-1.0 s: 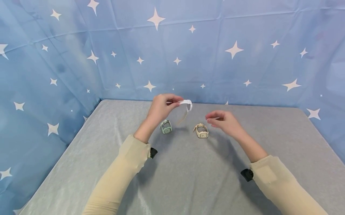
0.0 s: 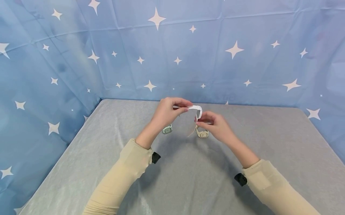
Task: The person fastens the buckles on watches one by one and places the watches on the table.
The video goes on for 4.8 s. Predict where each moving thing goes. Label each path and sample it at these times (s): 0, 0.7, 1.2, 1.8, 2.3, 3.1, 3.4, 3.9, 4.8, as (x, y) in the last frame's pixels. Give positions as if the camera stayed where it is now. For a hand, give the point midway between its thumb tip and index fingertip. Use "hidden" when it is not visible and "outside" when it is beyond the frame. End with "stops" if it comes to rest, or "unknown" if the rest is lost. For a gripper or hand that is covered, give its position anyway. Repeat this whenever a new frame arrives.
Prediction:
white watch: (199, 112) (200, 112) (199, 116) (196, 116) (195, 112) (197, 112) (198, 115) (199, 117) (197, 127)
left hand: (195, 108) (192, 108) (190, 109) (185, 109) (183, 108) (184, 111) (184, 112) (188, 109) (193, 108)
right hand: (201, 122) (209, 121) (211, 122) (215, 123) (223, 115) (222, 112) (223, 111) (224, 109) (213, 116)

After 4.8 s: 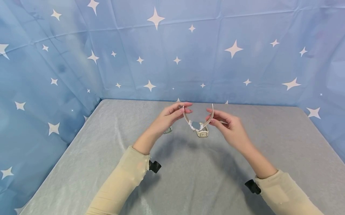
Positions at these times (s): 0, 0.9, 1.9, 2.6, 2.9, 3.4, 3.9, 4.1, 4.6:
left hand: (193, 107) (194, 112) (199, 117) (200, 118) (200, 119) (201, 121) (202, 121) (201, 119) (200, 115)
right hand: (213, 115) (210, 119) (208, 124) (207, 126) (206, 127) (204, 126) (204, 124) (204, 126) (207, 124)

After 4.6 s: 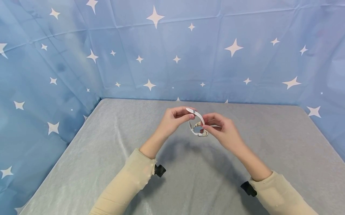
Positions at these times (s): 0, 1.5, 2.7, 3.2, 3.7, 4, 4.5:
left hand: (200, 114) (201, 117) (203, 120) (203, 122) (203, 124) (203, 125) (204, 127)

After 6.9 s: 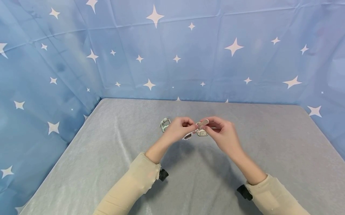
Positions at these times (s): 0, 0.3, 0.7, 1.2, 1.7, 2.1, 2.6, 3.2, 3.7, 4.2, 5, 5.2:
white watch: (189, 135) (188, 136) (190, 135) (192, 135) (193, 136) (194, 136) (193, 136) (192, 136) (192, 136) (191, 137) (194, 137) (199, 129)

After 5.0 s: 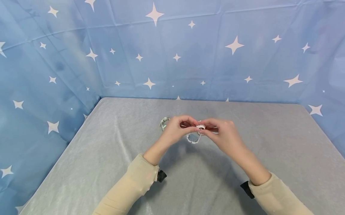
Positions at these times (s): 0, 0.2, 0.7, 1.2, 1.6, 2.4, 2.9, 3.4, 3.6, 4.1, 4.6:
white watch: (194, 136) (199, 128) (199, 131) (198, 134) (199, 133) (201, 131) (201, 131) (199, 132) stops
left hand: (203, 127) (201, 126) (201, 129) (201, 132) (197, 132) (200, 132) (200, 131) (201, 129) stops

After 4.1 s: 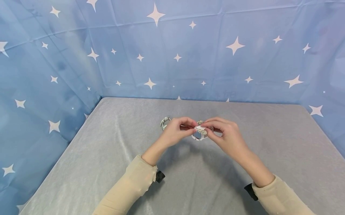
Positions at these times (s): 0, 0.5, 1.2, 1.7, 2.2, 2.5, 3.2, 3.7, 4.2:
white watch: (198, 133) (198, 134) (199, 136) (197, 131) (197, 130) (200, 125) (194, 118) (188, 121) (188, 130)
left hand: (201, 129) (203, 129) (204, 128) (198, 122) (197, 122) (198, 123) (194, 117) (189, 121) (189, 130)
right hand: (207, 130) (207, 130) (206, 129) (205, 128) (206, 128) (210, 123) (203, 116) (197, 119) (196, 126)

